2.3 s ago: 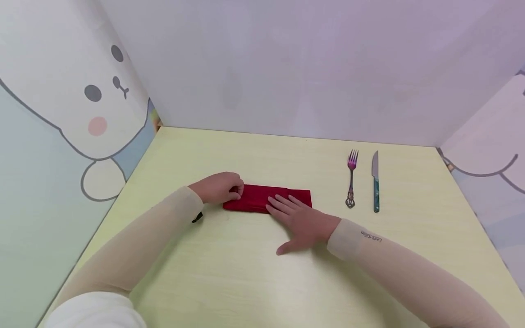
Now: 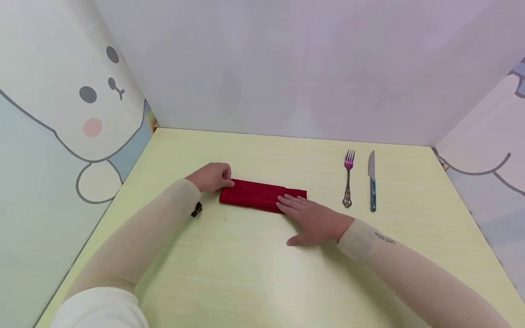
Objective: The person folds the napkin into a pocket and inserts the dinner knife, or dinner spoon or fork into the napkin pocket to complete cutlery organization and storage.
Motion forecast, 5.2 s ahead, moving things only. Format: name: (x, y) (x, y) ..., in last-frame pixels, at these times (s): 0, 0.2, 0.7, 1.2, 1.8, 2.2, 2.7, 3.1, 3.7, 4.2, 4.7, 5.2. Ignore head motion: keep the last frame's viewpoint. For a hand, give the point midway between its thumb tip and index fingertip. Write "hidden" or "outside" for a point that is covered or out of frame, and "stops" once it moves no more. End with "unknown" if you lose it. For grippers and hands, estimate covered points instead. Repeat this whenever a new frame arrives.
red cloth napkin: (263, 197) (264, 196) (264, 197) (267, 196) (267, 195) (266, 196) (269, 197) (276, 206) stops
left hand: (227, 184) (227, 182) (224, 202) (228, 202) (232, 198) (230, 200) (232, 199) (239, 195) (244, 190) (247, 218) (247, 221) (253, 223)
right hand: (282, 226) (283, 224) (296, 215) (299, 213) (300, 213) (300, 212) (304, 208) (311, 198) (306, 200) (285, 230) (296, 230) (289, 227)

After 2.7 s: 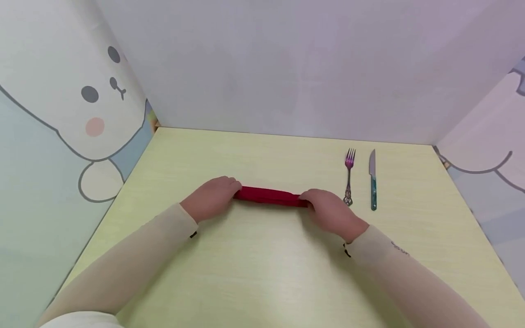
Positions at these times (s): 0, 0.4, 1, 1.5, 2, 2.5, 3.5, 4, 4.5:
red cloth napkin: (270, 196) (276, 204) stops
left hand: (233, 197) (239, 194) (245, 189) (247, 217) (247, 220) (253, 221) (245, 210) (247, 218) (262, 246)
right hand: (304, 206) (311, 197) (306, 198) (286, 229) (297, 229) (289, 226) (285, 240) (288, 230) (285, 204)

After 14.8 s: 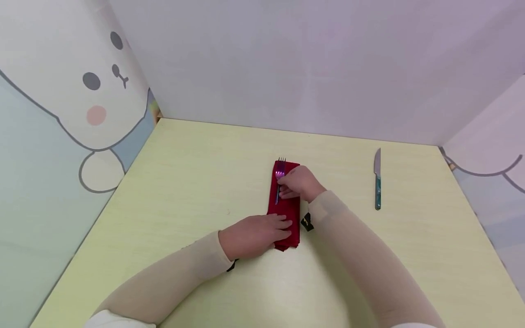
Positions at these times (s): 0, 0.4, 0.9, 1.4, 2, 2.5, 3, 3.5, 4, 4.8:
right hand: (278, 184) (276, 186) (275, 191) (276, 194) (277, 196) (277, 193) (285, 181) (339, 170) (383, 169) (382, 186)

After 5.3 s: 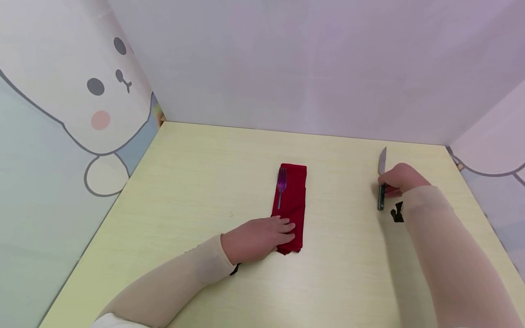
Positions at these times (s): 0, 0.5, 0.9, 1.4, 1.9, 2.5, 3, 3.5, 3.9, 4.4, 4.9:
teal-handled dinner knife: (382, 179) (383, 175) (383, 164) (369, 165) (335, 168) (306, 162) (303, 154) (303, 158) (302, 166) (302, 173) (300, 181)
right hand: (386, 184) (381, 180) (383, 166) (370, 162) (337, 164) (306, 158) (304, 150) (305, 154) (304, 161) (303, 171) (301, 180)

